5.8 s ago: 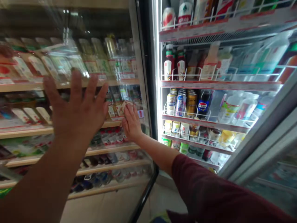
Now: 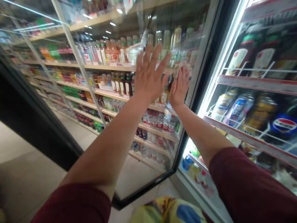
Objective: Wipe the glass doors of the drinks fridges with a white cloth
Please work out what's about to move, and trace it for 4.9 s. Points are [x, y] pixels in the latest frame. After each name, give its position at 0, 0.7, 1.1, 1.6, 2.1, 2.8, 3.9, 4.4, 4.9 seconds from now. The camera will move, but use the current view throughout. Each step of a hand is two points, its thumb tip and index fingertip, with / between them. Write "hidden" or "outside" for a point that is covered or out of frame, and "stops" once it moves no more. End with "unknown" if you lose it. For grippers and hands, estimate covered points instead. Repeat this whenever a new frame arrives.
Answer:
white cloth: [182, 72] [175, 40] outside [171, 8] [117, 20] [123, 24] [70, 100] [97, 133] [112, 143]
black-framed glass fridge door: [118, 93] [112, 88] [119, 95] [122, 95] [134, 88] [141, 90] [149, 101] [151, 97] [148, 98]
left hand: [165, 74]/[168, 54] [136, 75]/[137, 48] [135, 75]/[137, 51] [135, 74]/[137, 51] [137, 88]/[131, 59] [144, 50]/[121, 19] [121, 116]/[90, 97] [125, 138]/[110, 124] [128, 144]/[118, 132]
right hand: [175, 82]/[178, 69] [163, 58]/[167, 40] [154, 18]/outside [159, 28]/[163, 6] [119, 46]/[111, 8] [176, 42]/[173, 20] [183, 54]/[177, 25] [179, 53]/[174, 25] [179, 53]/[174, 26]

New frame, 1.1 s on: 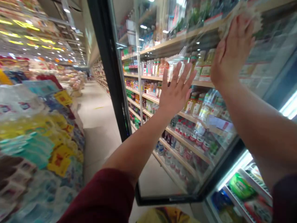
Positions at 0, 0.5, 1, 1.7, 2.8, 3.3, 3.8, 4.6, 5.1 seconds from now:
white cloth: [241, 24] [243, 32] [188, 50] [193, 53] [154, 103] [155, 127] [159, 138] [140, 129] [144, 109]
black-framed glass fridge door: [172, 102] [174, 103] [186, 98] [191, 101] [199, 112] [200, 109] stops
left hand: [190, 88]/[197, 70] [190, 88]/[196, 70] [189, 99]/[190, 76] [204, 69]/[191, 48] [174, 120]/[159, 102] [169, 138]/[161, 123] [168, 143]/[164, 131] [152, 137]/[146, 124] [159, 122]/[147, 106]
right hand: [221, 43]/[231, 20] [224, 50]/[232, 30] [185, 67]/[186, 43] [240, 60]/[242, 40] [250, 73]/[247, 46] [244, 72]/[243, 46] [244, 72]/[243, 47] [243, 74]/[239, 48] [241, 74]/[238, 48]

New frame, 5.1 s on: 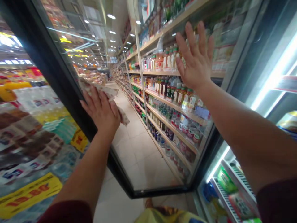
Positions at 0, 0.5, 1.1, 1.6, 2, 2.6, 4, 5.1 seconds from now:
white cloth: [103, 97] [113, 91] [146, 109] [144, 104] [153, 111] [123, 84] [114, 85] [150, 116]
left hand: [119, 108]/[109, 96] [131, 102]/[122, 88] [142, 111]/[146, 99] [141, 110]/[144, 99] [145, 115]/[152, 106] [130, 99]/[131, 85] [127, 102]/[125, 86] [145, 120]/[148, 109]

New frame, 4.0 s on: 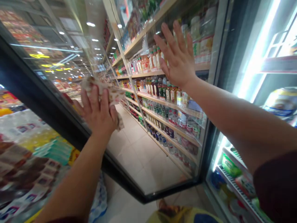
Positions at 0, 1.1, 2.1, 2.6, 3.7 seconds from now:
white cloth: [101, 96] [146, 120] [133, 119] [115, 104] [122, 124]
left hand: [119, 111]/[113, 95] [142, 125]/[142, 113] [140, 124]/[140, 112] [130, 115]/[125, 102] [133, 127]/[128, 117]

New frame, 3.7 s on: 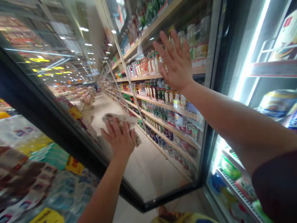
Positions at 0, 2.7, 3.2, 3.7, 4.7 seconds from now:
white cloth: [121, 127] [134, 108] [133, 109] [131, 108] [161, 120]
black-framed glass fridge door: [137, 105] [145, 104] [144, 106] [142, 108] [141, 113]
right hand: [162, 65]/[154, 43] [138, 109]/[125, 104] [138, 110]/[121, 105] [134, 118]/[119, 105] [166, 123]/[154, 116]

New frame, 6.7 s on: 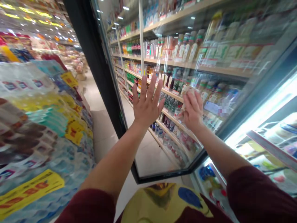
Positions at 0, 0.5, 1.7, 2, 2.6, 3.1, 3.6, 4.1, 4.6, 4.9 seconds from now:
white cloth: [187, 99] [187, 101] [203, 105] [211, 103] [241, 67] [251, 30] [232, 17] [232, 16] [198, 21] [213, 12]
black-framed glass fridge door: [167, 90] [168, 90] [179, 88] [179, 89] [179, 89] [182, 88] [182, 87] [178, 88] [179, 88] [180, 88]
left hand: [163, 101]/[161, 81] [164, 103]/[163, 83] [158, 100]/[158, 81] [157, 100]/[156, 81] [157, 99]/[157, 81] [159, 100]/[159, 81] [159, 100]/[156, 82] [151, 53]/[145, 10] [153, 50]/[149, 8] [155, 50]/[148, 9]
right hand: [190, 106]/[188, 93] [186, 110]/[183, 98] [198, 114]/[200, 104] [208, 109]/[212, 99] [232, 79]/[244, 58] [227, 58]/[235, 31] [226, 39]/[219, 13] [218, 53]/[213, 27] [204, 42]/[189, 22] [224, 8]/outside

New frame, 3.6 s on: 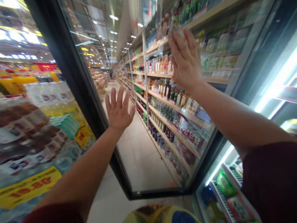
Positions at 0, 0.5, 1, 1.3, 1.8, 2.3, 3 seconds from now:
white cloth: [177, 40] [175, 41] [146, 48] [163, 39] [168, 35] [172, 30] hidden
left hand: [135, 108]/[130, 93] [124, 71]/[113, 45] [122, 69]/[112, 44] [124, 69]/[112, 45] [125, 73]/[111, 46] [124, 71]/[111, 45] [123, 71]/[112, 44]
right hand: [177, 56]/[170, 39] [174, 67]/[165, 49] [155, 61]/[142, 49] [167, 36]/[162, 15] [157, 36]/[147, 18] [173, 17]/outside [184, 23]/[183, 1]

